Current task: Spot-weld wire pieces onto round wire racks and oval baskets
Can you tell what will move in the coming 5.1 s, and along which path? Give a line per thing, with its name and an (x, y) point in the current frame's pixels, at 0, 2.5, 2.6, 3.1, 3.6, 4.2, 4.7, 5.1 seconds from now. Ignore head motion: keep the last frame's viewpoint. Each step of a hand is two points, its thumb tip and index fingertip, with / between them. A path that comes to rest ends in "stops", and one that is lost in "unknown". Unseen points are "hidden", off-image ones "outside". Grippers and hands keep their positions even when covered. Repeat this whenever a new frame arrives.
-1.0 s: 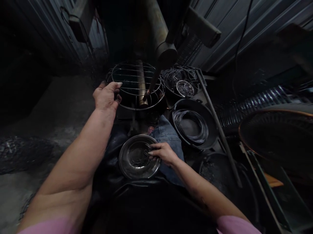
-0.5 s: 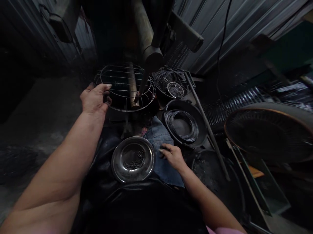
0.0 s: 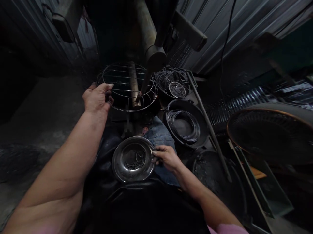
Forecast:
short wire piece: (152, 152) (166, 135) (159, 125) (138, 106) (139, 102) (139, 99) (139, 102) (139, 102)
right hand: (152, 152)/(153, 153) (164, 134)/(162, 136) (159, 126)/(157, 126) (137, 108)/(135, 108) (139, 105)/(138, 106) (140, 99)/(139, 101) (140, 105)/(139, 104) (143, 106)/(141, 105)

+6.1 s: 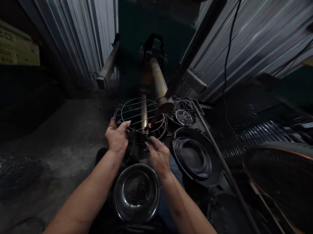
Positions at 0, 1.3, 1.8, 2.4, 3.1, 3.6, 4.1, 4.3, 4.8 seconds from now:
short wire piece: (146, 140) (146, 131) (147, 131) hidden hidden hidden hidden hidden hidden
left hand: (131, 120)/(121, 120) (135, 117)/(126, 115) (136, 117)/(126, 115) (132, 118)/(122, 117) (135, 119)/(125, 118) (135, 118)/(126, 116) (135, 116)/(125, 117) (134, 115)/(125, 116) (133, 115)/(124, 113)
right hand: (147, 142)/(146, 137) (147, 133)/(146, 133) (148, 134)/(147, 131) (147, 194)/(138, 194) (150, 138)/(147, 136) (150, 136)/(148, 136) (150, 134)/(149, 133) (149, 133)/(148, 133) (153, 139)/(150, 137)

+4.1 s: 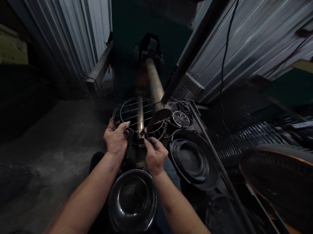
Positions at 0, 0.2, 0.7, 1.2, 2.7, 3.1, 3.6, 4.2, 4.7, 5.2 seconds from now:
round wire rack: (140, 121) (139, 122) (140, 121) (140, 122) (137, 120) (136, 120) (137, 121) (140, 120) (130, 123) (134, 126)
left hand: (130, 121)/(119, 121) (129, 120)/(119, 121) (128, 120)/(119, 117) (127, 116)/(117, 115) (126, 123)/(118, 119) (127, 121)/(118, 119) (127, 121)/(119, 120) (123, 115)/(116, 111) (117, 126)/(108, 123) (122, 130)/(113, 127)
right hand: (146, 140)/(145, 139) (146, 139)/(145, 138) (149, 145)/(147, 143) (142, 202)/(139, 201) (146, 139)/(144, 138) (146, 136)/(145, 136) (145, 141)/(144, 140) (141, 170)/(137, 167) (140, 205)/(135, 205) (159, 165)/(154, 167)

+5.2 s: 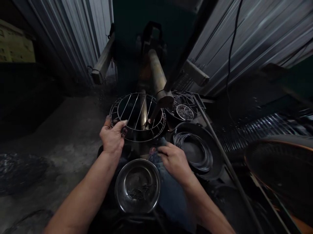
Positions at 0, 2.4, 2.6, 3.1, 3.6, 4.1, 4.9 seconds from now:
left hand: (127, 120)/(118, 117) (132, 113)/(121, 111) (132, 112)/(121, 111) (133, 113)/(123, 111) (129, 108)/(121, 107) stops
right hand: (162, 153)/(158, 155) (150, 127)/(148, 128) (149, 129)/(148, 130) (149, 129)/(147, 130) (143, 196)/(141, 192) (165, 185)/(162, 188) (180, 178)/(176, 181)

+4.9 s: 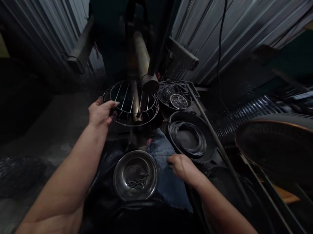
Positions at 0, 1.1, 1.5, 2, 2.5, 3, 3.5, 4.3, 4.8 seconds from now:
round wire rack: (131, 103) (129, 100) (130, 101) (130, 104) (132, 104) (140, 119) (132, 124) (135, 127) (133, 122)
left hand: (118, 102)/(108, 99) (121, 105)/(110, 102) (121, 103)/(111, 101) (122, 104)/(111, 102) (121, 102)/(107, 92) (137, 112)/(133, 113) (134, 128)/(124, 114) (133, 135)/(127, 124) (131, 132)/(128, 120)
right hand: (173, 164)/(170, 167) (140, 122)/(140, 122) (139, 119)/(139, 120) (140, 122)/(139, 122) (140, 123)/(138, 120) (142, 151)/(134, 145) (159, 127)/(158, 125) (157, 134)/(154, 130) (154, 134)/(152, 130)

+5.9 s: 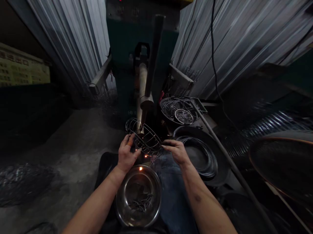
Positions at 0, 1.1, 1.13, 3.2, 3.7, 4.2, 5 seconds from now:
left hand: (140, 146)/(136, 134) (149, 134)/(148, 131) (149, 134)/(148, 131) (147, 145)/(136, 133) (143, 142)/(134, 132) (144, 142)/(138, 135) (143, 141)/(140, 138)
right hand: (161, 146)/(162, 143) (163, 145)/(162, 143) (163, 145)/(163, 143) (162, 150)/(161, 147) (157, 139)/(157, 138) (157, 137)/(157, 136) (159, 139)/(159, 135)

